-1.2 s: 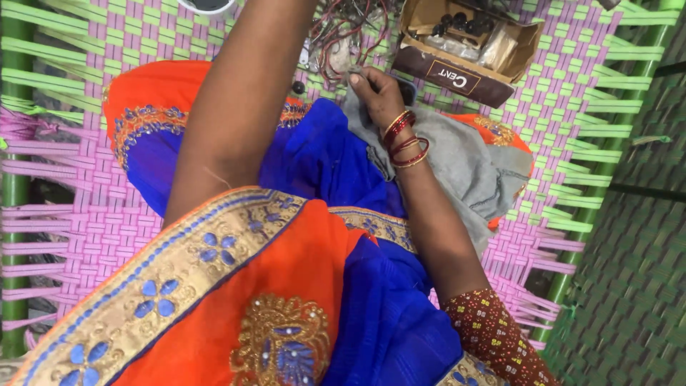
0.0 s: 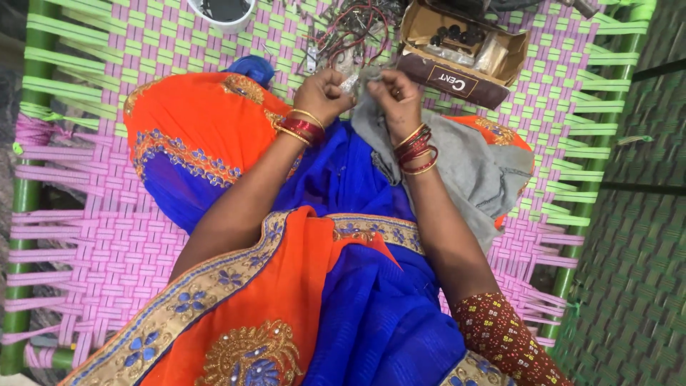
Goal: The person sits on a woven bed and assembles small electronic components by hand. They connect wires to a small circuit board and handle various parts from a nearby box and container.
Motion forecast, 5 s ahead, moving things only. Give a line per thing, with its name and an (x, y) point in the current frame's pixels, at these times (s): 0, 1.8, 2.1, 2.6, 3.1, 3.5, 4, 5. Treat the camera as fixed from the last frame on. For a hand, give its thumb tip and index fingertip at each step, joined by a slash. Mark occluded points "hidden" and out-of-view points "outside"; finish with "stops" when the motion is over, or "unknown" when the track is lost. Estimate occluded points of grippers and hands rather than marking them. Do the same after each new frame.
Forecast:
grey cloth: (456, 166) (477, 144) (470, 153) (463, 162) stops
small silver metal clip: hidden hidden (363, 59) (370, 96) (362, 108) (360, 108) (356, 99) (355, 92)
left hand: (353, 100)/(346, 87) outside (364, 56)/(363, 44) (363, 106)/(364, 99) (359, 104)/(363, 99) (358, 98)/(362, 97) (356, 94)/(360, 92) (349, 89)/(347, 76)
right hand: (372, 84)/(375, 73) (363, 77)/(365, 71) (375, 70)/(376, 62) (397, 73)/(398, 74) (374, 87)/(368, 92) (365, 94)/(367, 102) (366, 92)/(368, 101) (364, 98)/(363, 92)

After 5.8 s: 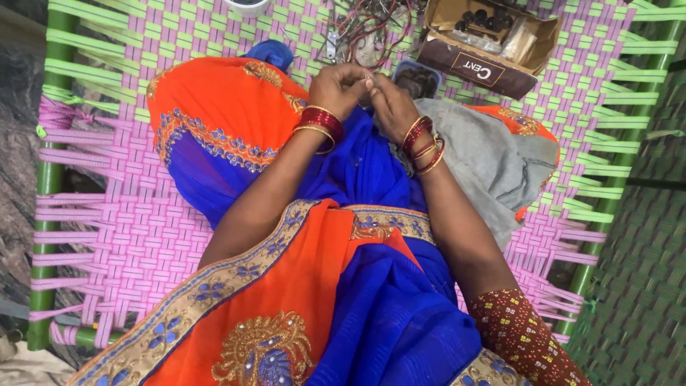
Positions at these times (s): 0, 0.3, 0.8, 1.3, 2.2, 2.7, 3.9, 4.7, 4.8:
tiny metal piece: hidden hidden hidden hidden (367, 68) (386, 80) (384, 80) hidden hidden
right hand: (373, 86)/(367, 78) (377, 91)/(371, 88) (376, 81)/(370, 81) (382, 76)/(377, 74) (397, 71)/(393, 65) (397, 69)/(396, 66) (395, 75)/(387, 76) (406, 63)/(401, 67) (404, 63)/(399, 67)

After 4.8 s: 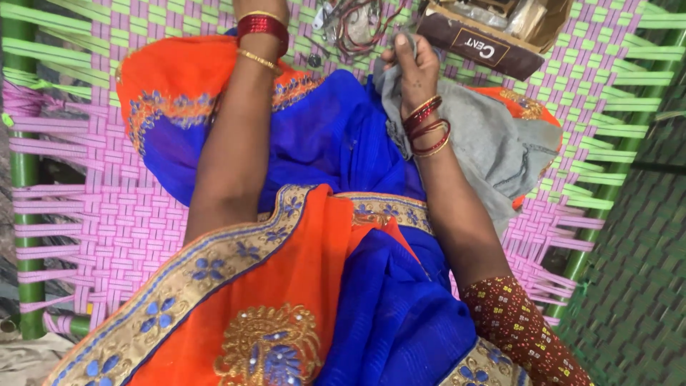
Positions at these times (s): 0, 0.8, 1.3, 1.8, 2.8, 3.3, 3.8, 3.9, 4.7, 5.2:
thin metal screw: hidden (375, 40) (387, 52) (385, 54) (375, 50) (376, 49) hidden hidden hidden hidden
left hand: (270, 1)/(270, 4) (363, 49)/(370, 27) (376, 55)/(375, 29) (375, 48)/(369, 29) (372, 41)/(377, 34) (364, 30)/(359, 31) (303, 11)/(302, 14) (308, 18)/(308, 20) (360, 54)/(360, 45) (367, 49)/(369, 49)
right hand: (402, 39)/(397, 44) (401, 38)/(390, 37) (403, 40)/(392, 42) (400, 43)/(390, 44) (414, 36)/(391, 53) (386, 50)/(379, 60) (363, 65)/(364, 73) (366, 62)/(365, 70) (384, 49)/(386, 34) (415, 36)/(401, 37)

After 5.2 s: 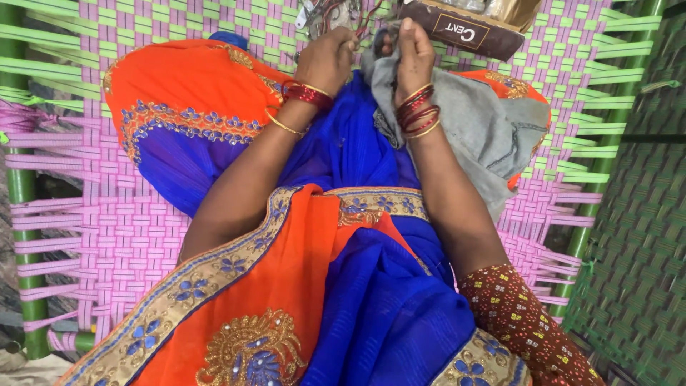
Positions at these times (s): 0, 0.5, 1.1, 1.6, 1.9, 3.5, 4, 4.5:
small round black knob: (299, 57) (299, 57) (299, 57) (299, 57) (299, 57) (299, 57) (327, 53) (354, 49)
small dark metal part: (355, 40) (368, 41) (372, 40) (360, 42) (353, 40) hidden hidden hidden
left hand: (351, 42)/(352, 42) (370, 50)/(371, 56) (361, 47)/(360, 53) (354, 42)/(361, 37) (350, 37)/(348, 35) unknown
right hand: (398, 25)/(385, 27) (382, 36)/(369, 33) (389, 30)/(376, 34) (365, 48)/(354, 59) (357, 52)/(346, 62) (326, 99)/(325, 98) (329, 88)/(327, 92) (359, 47)/(359, 35)

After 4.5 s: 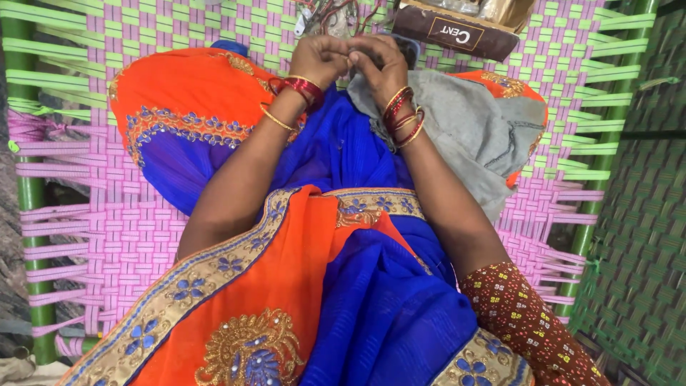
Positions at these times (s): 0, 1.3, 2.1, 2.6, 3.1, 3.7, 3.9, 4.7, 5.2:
small white plastic and metal fitting: (300, 24) (300, 24) (300, 24) (300, 24) (304, 4) outside outside (351, 29) (356, 40)
left hand: (349, 61)/(349, 51) (357, 62)/(354, 60) (346, 62)/(346, 49) (351, 65)/(349, 59) (302, 19)/(309, 2) outside outside (341, 33)/(337, 15) (354, 39)/(347, 32)
right hand: (354, 54)/(354, 43) (365, 50)/(361, 68) (373, 42)/(364, 58) (359, 52)/(358, 53) (448, 5)/(435, 6) (412, 20)/(409, 15) (406, 24)/(403, 17) (381, 35)/(387, 14) (365, 42)/(372, 56)

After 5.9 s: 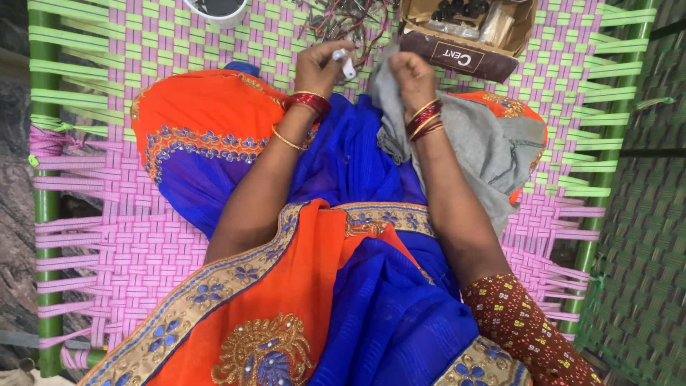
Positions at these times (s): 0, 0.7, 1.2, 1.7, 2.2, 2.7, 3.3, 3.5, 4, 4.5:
small white plastic and metal fitting: (345, 63) (365, 69) (365, 73) (369, 69) (370, 79) (370, 66) (363, 74) (359, 75) (367, 87) (362, 93)
left hand: (348, 57)/(354, 47) (354, 70)/(364, 58) (357, 71)/(363, 60) (357, 68)/(363, 60) (359, 74)/(363, 75) (357, 72)/(364, 72) (356, 68)/(360, 69) (355, 64)/(359, 67) (360, 79)/(365, 82) (363, 83)/(365, 86)
right hand: (389, 60)/(385, 58) (366, 75)/(365, 76) (370, 77)/(375, 68) (368, 78)/(373, 60) (364, 81)/(367, 71) (367, 73)/(372, 66) (367, 73)/(366, 59) (366, 71)/(362, 62) (386, 58)/(393, 55) (369, 80)/(370, 75)

